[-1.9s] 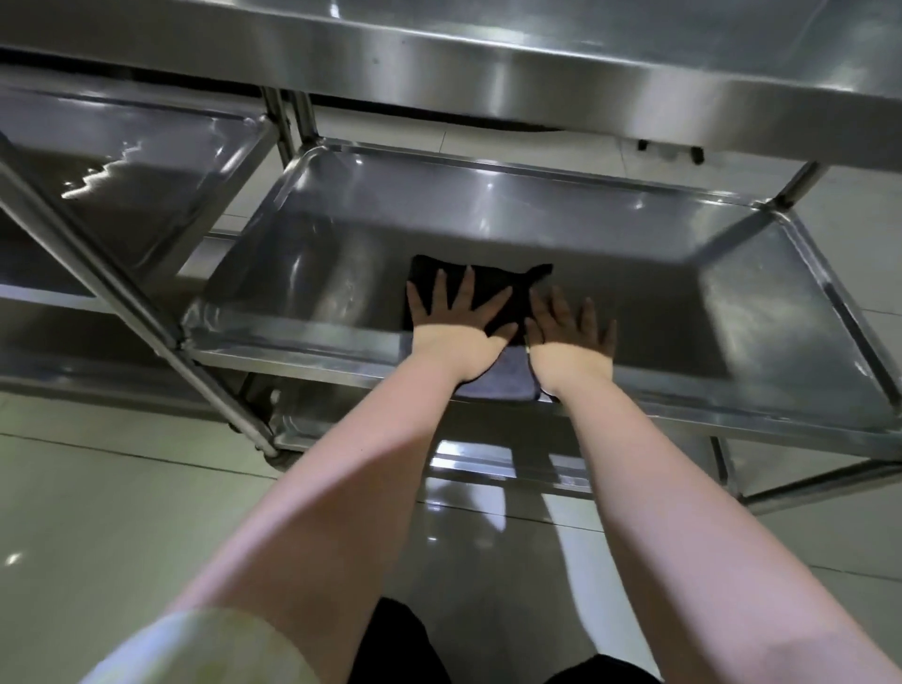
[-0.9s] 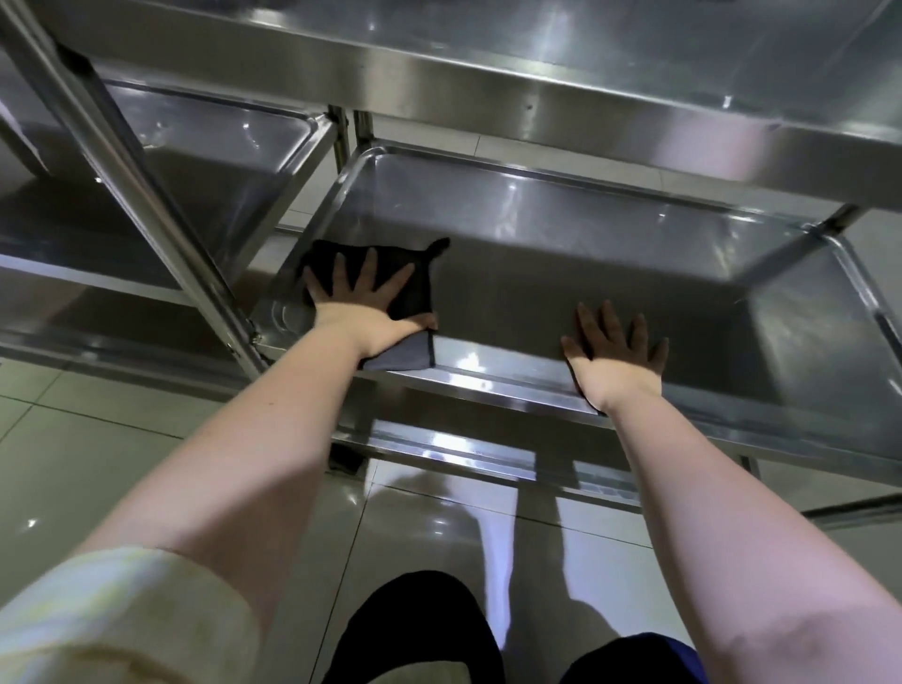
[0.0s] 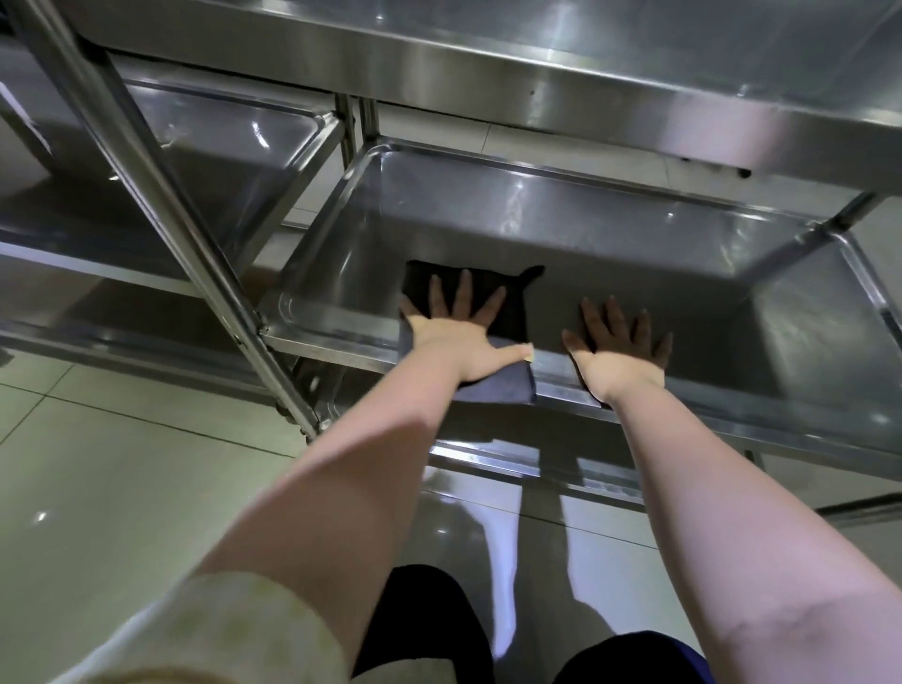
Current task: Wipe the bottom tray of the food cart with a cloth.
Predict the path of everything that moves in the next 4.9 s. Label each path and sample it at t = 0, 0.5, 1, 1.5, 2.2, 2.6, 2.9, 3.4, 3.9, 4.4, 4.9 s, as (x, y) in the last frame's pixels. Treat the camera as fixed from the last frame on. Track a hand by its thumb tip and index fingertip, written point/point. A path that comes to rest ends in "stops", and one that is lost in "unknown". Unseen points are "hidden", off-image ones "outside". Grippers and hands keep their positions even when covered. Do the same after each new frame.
dark gray cloth: (467, 331) (334, 303) (553, 354) (556, 354) (747, 433) (690, 572) (670, 564) (654, 474) (629, 428) (655, 427) (655, 468)
left hand: (530, 348)/(500, 290) (394, 313)/(364, 262) (611, 366)/(587, 316) (528, 327)/(499, 329) (724, 393)/(716, 382) (664, 539)/(663, 543) (648, 527)/(648, 527) (596, 441)/(601, 415) (586, 436)/(588, 403) (594, 437)/(598, 409) (596, 438)/(600, 410)
right hand: (567, 335)/(585, 303) (566, 335)/(584, 302) (635, 317)/(642, 299) (607, 303)/(593, 275) (835, 415)/(810, 393) (746, 577)/(728, 557) (708, 550)/(702, 539) (636, 457)/(645, 431) (605, 413)/(624, 391) (631, 410)/(653, 392) (633, 449)/(656, 426)

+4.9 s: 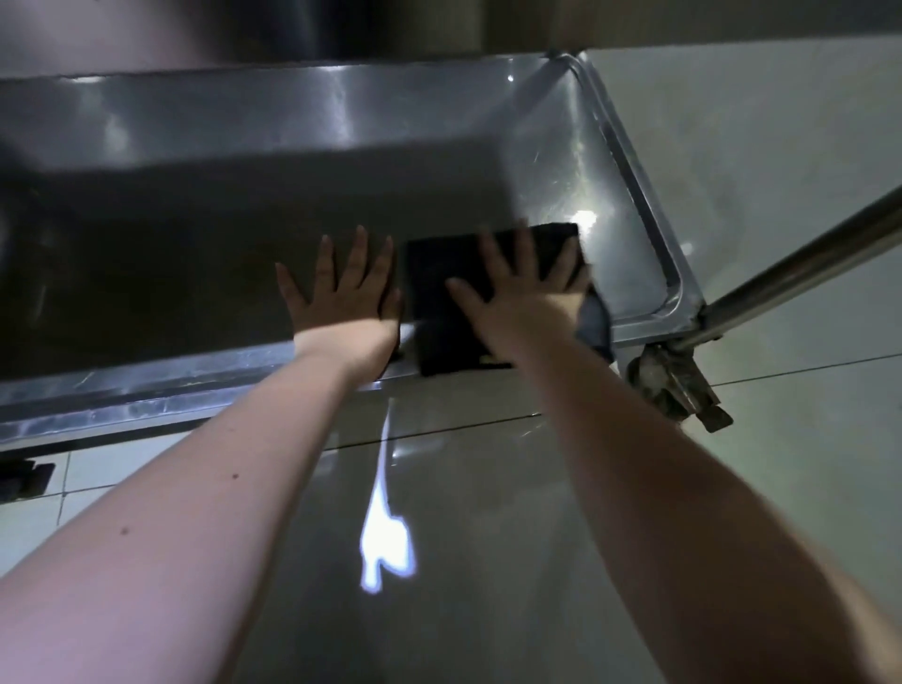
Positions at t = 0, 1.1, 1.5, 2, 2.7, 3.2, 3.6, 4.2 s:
dark gray cloth: (503, 300) (375, 309) (371, 264) (344, 283) (356, 215) (342, 294) (477, 263) (516, 268)
left hand: (390, 284)/(385, 233) (272, 293)/(269, 245) (229, 289)/(221, 238) (223, 284)/(213, 232) (231, 285)/(188, 227) (222, 287)/(193, 230) (229, 285)/(198, 231) (231, 290)/(203, 237)
right hand: (456, 281)/(490, 228) (309, 319)/(308, 265) (305, 267)/(308, 213) (281, 294)/(276, 238) (308, 229)/(308, 172) (277, 306)/(280, 247) (417, 260)/(433, 211) (458, 262)/(480, 217)

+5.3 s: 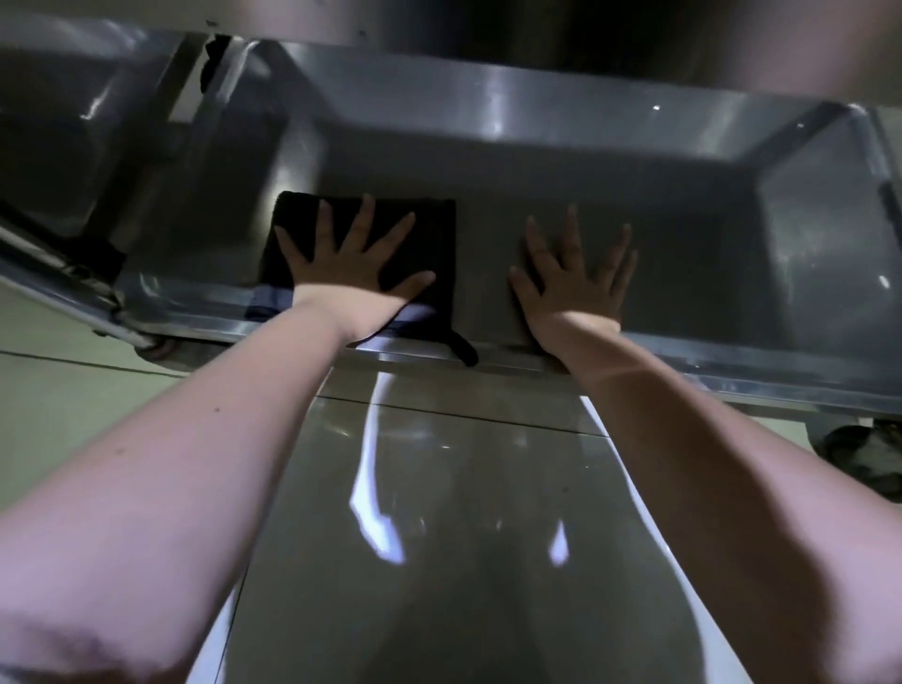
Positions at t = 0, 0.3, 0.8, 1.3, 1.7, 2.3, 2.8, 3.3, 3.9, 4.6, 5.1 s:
dark gray cloth: (359, 268) (238, 261) (391, 265) (411, 286) (243, 282) (264, 271) (283, 204) (376, 187) (295, 225) (246, 271) (604, 325)
left hand: (430, 277)/(410, 214) (313, 279)/(289, 215) (455, 284)/(437, 213) (485, 319)/(462, 244) (321, 303)/(291, 233) (335, 293)/(309, 223) (354, 217)/(324, 158) (432, 211)/(417, 151) (361, 242)/(335, 181) (322, 300)/(282, 231) (683, 369)/(662, 308)
right hand: (518, 271)/(538, 223) (507, 272)/(527, 225) (514, 273)/(529, 228) (511, 274)/(529, 229) (507, 273)/(527, 228) (511, 275)/(529, 229) (507, 274)/(524, 228) (510, 275)/(533, 224) (508, 274)/(528, 225) (606, 331)/(607, 283) (719, 283)/(711, 262)

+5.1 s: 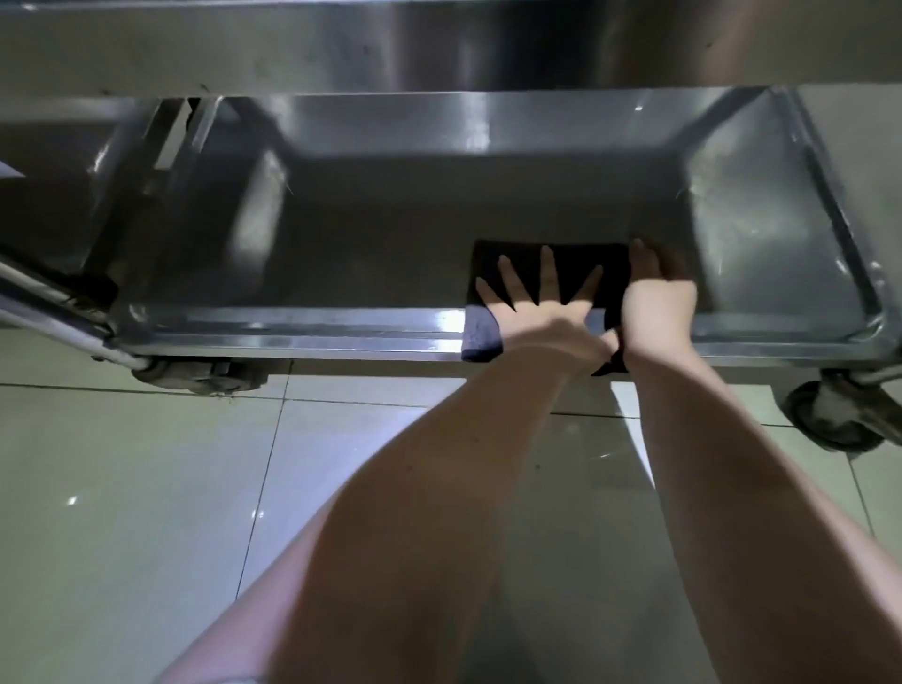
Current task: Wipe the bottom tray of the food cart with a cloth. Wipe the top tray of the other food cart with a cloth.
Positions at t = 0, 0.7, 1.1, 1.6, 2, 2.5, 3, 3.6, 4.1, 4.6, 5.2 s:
dark gray cloth: (547, 303) (815, 293) (589, 294) (795, 298) (771, 296) (731, 215) (731, 288) (632, 311) (516, 304) hidden hidden
left hand: (618, 335)/(598, 282) (495, 299)/(479, 244) (481, 300)/(470, 247) (520, 283)/(509, 233) (587, 286)/(577, 234) (569, 275)/(557, 223) (563, 270)/(556, 221) (577, 271)/(565, 223) (465, 284)/(471, 282) unknown
right hand: (635, 252)/(631, 234) (730, 271)/(765, 234) (517, 307)/(516, 258) (703, 281)/(724, 238) (683, 281)/(702, 238) (663, 196)/(670, 162) (661, 288)/(668, 237) (675, 267)/(681, 221) (578, 334)/(575, 317) unknown

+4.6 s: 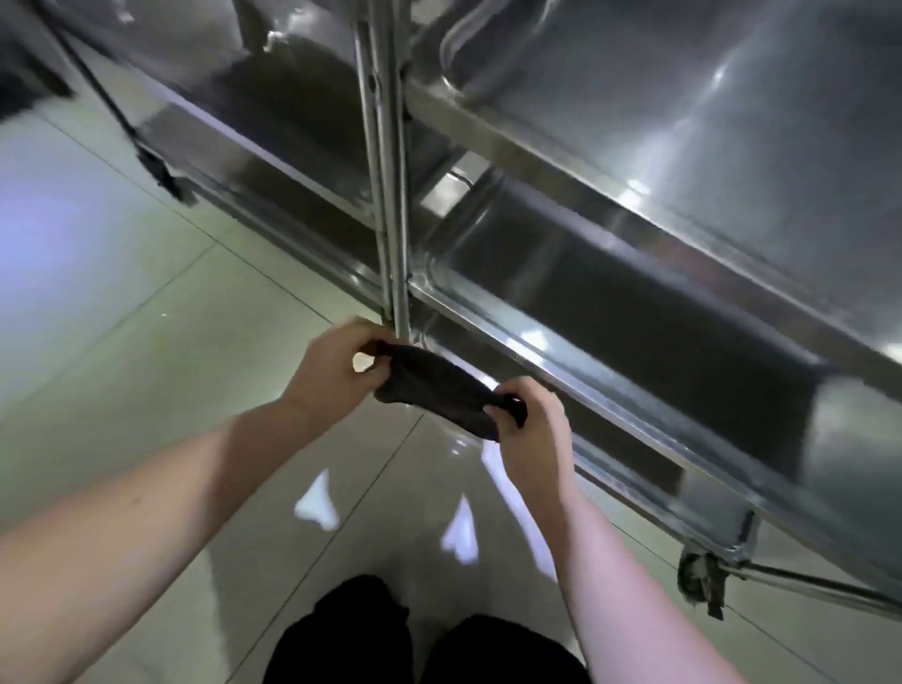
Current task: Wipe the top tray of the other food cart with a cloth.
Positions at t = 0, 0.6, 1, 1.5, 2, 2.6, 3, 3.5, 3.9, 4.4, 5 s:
dark gray cloth: (440, 386) hidden hidden hidden hidden outside outside outside outside outside outside

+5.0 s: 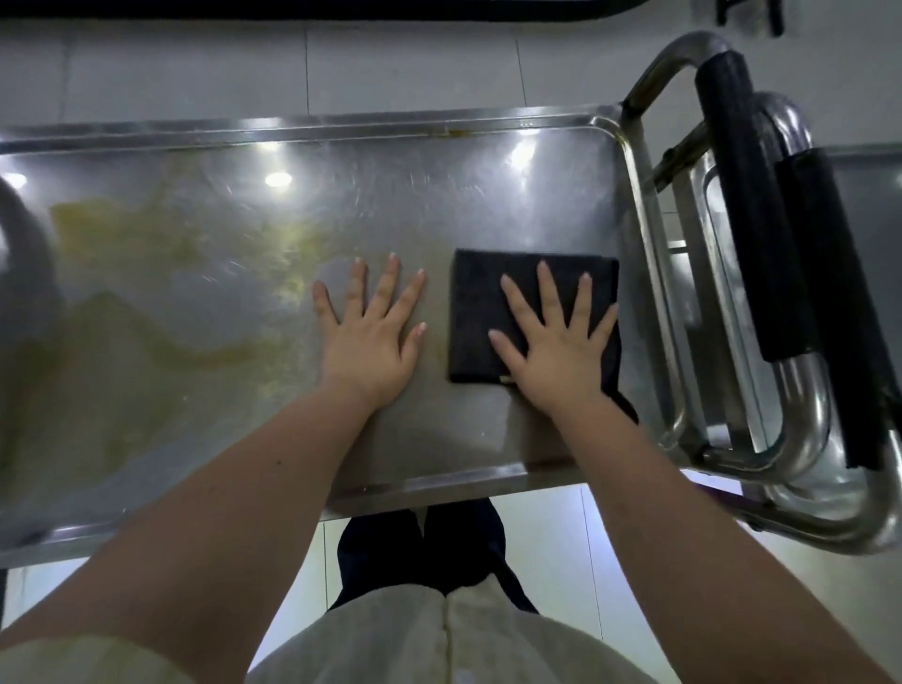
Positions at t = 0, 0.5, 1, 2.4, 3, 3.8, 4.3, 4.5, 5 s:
dark gray cloth: (534, 322) (534, 407) (497, 221) (476, 277) (600, 176) (476, 283) (541, 319) (497, 348) (445, 403)
left hand: (420, 321)/(415, 271) (371, 279)/(363, 226) (368, 279)/(363, 230) (367, 276)/(359, 229) (372, 276)/(355, 222) (368, 268)/(347, 216) stops
right hand: (496, 329)/(515, 276) (480, 399)/(495, 345) (439, 208)/(451, 164) (413, 274)/(422, 221) (542, 167)/(565, 129) (416, 286)/(432, 234) (481, 298)/(511, 255) (442, 363)/(446, 306) (384, 426)/(385, 367)

